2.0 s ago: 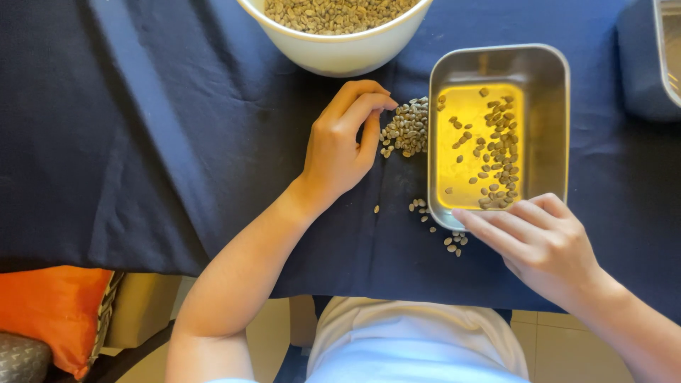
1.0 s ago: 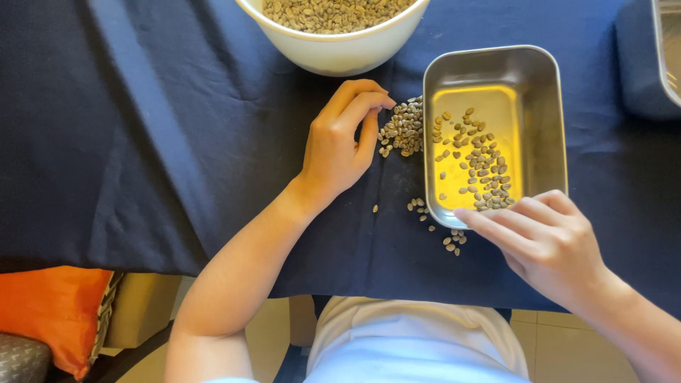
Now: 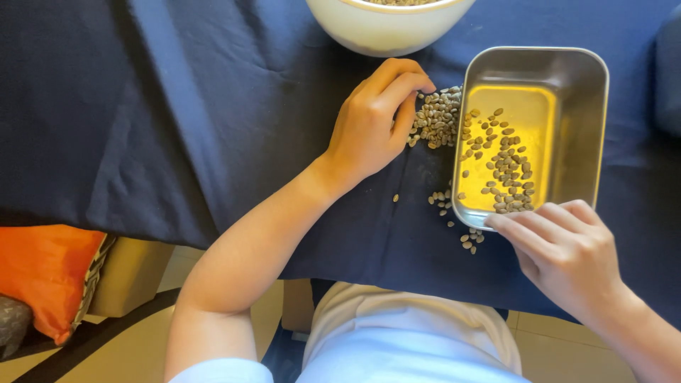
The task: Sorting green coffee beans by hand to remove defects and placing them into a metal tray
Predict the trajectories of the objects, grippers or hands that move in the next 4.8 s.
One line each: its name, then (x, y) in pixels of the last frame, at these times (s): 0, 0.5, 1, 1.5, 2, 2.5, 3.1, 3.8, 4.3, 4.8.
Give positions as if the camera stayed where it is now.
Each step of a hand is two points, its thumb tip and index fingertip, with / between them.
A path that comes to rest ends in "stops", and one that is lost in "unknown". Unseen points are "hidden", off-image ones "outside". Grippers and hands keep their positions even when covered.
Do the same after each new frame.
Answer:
small rectangular metal tray: (530, 136) (530, 136) (537, 125) (530, 131) (539, 135) (555, 116) (603, 105) (618, 63) (617, 42) (619, 46)
left hand: (408, 89)/(428, 88) (413, 91)/(433, 91) (463, 134)/(464, 81) (454, 140)/(456, 86) (458, 146)/(456, 85) (476, 126)/(473, 68) (470, 90)/(474, 66) (414, 110)/(430, 102) stops
right hand: (511, 221)/(492, 223) (526, 220)/(494, 225) (521, 210)/(505, 215) (511, 213)/(495, 222) (507, 218)/(492, 228) (533, 206)/(512, 210) (574, 195)/(573, 199) (591, 141)/(604, 134) (568, 116)/(563, 108) (516, 209)/(494, 205)

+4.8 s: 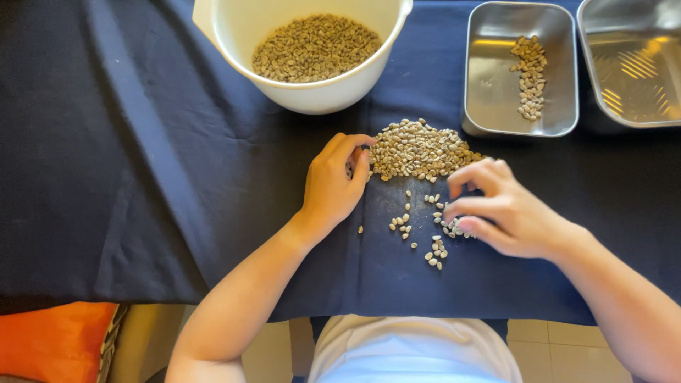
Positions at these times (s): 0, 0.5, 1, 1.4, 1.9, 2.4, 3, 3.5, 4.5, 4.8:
left hand: (362, 154)/(374, 145) (364, 154)/(375, 147) (363, 154)/(374, 147) (363, 155)/(374, 148) (328, 131)/(342, 126) (239, 177)/(248, 154) (177, 188)/(175, 158) (177, 195)/(176, 180) (290, 189)/(301, 184) (438, 209)/(447, 203)
right hand: (461, 224)/(449, 223) (457, 197)/(454, 190) (460, 203)/(453, 198) (451, 249)/(412, 206) (459, 220)/(431, 194) (415, 202)/(376, 184) (394, 180)/(386, 180) (316, 188)/(298, 169) (424, 194)/(409, 172) (464, 178)/(453, 173)

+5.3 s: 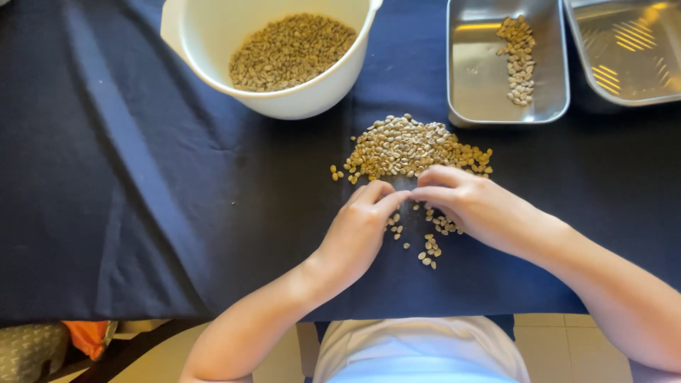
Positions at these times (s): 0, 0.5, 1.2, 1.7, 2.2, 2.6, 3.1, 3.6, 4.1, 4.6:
left hand: (390, 211)/(405, 199) (392, 239)/(410, 215) (372, 236)/(376, 243) (403, 237)/(406, 230) (408, 232)/(424, 227) (396, 200)/(409, 185) (398, 197)/(409, 185) (395, 195)/(404, 182) (395, 208)/(391, 198) (397, 214)/(393, 208)
right hand: (431, 205)/(414, 200) (450, 228)/(429, 215) (440, 212)/(414, 209) (449, 215)/(425, 218) (452, 197)/(432, 197) (430, 226)/(425, 222) (424, 234)/(433, 225) (442, 216)/(441, 209) (445, 241)/(442, 241) (445, 209)/(437, 205)

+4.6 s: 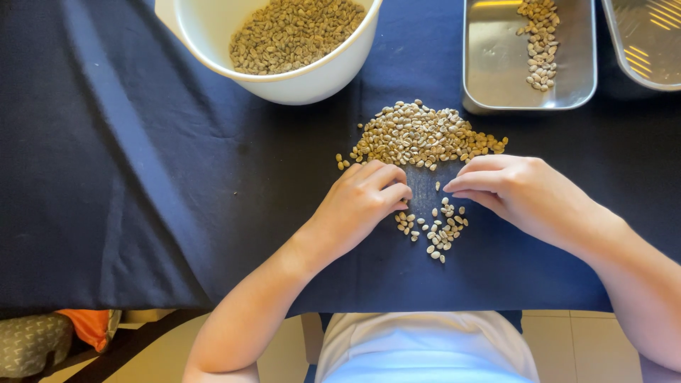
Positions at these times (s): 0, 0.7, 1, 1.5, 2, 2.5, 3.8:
left hand: (406, 204)/(402, 198) (400, 225)/(393, 216) (407, 216)/(395, 218) (399, 184)/(392, 186) (408, 224)/(402, 215) (417, 230)/(409, 226) (402, 170)/(407, 171)
right hand: (457, 200)/(448, 195) (450, 209)/(437, 206) (451, 208)/(439, 205) (449, 206)/(440, 195) (452, 196)/(435, 194) (461, 167)/(431, 176) (545, 109)/(507, 125)

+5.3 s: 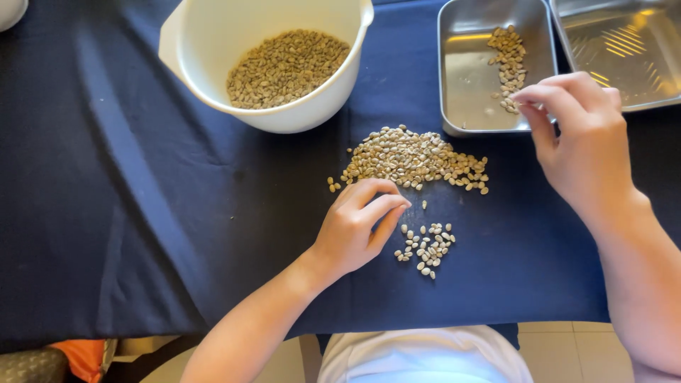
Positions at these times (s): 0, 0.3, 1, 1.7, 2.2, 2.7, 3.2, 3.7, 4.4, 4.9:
left hand: (403, 205)/(404, 204) (395, 200)/(397, 197) (387, 193)/(389, 196) (405, 228)/(395, 221) (414, 238)/(405, 227) (413, 246)/(406, 240) (406, 227)/(399, 225) (406, 230)/(401, 224) (396, 252)/(388, 242) (405, 247)/(397, 243)
right hand: (529, 101)/(520, 100) (448, 212)/(435, 201) (422, 233)/(428, 232) (447, 234)/(445, 227) (435, 257)/(424, 250) (436, 267)/(431, 256) (452, 225)/(445, 219) (443, 217)/(442, 208) (411, 233)/(409, 230) (430, 247)/(431, 241)

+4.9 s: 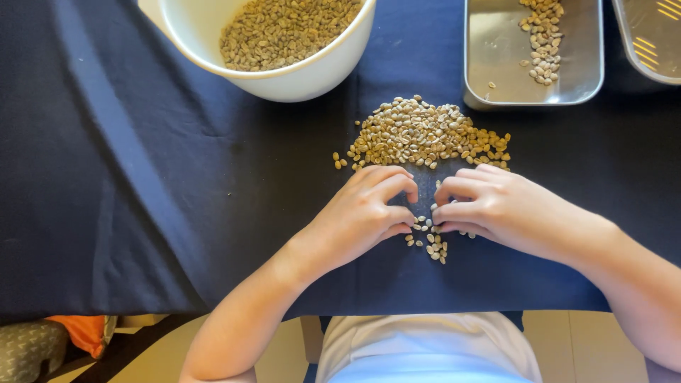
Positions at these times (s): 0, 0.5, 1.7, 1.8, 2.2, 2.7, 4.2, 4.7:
left hand: (414, 229)/(406, 225) (412, 231)/(407, 223) (415, 195)/(408, 196) (416, 197)/(408, 198) (418, 199)/(408, 199) (412, 230)/(402, 223) (412, 200)/(402, 203) (411, 208)/(407, 213)
right hand: (441, 230)/(442, 223) (468, 212)/(466, 209) (431, 216)/(439, 203) (430, 215)/(437, 206) (446, 189)/(452, 185) (436, 216)/(442, 206) (424, 212)/(429, 210) (435, 194)/(441, 191)

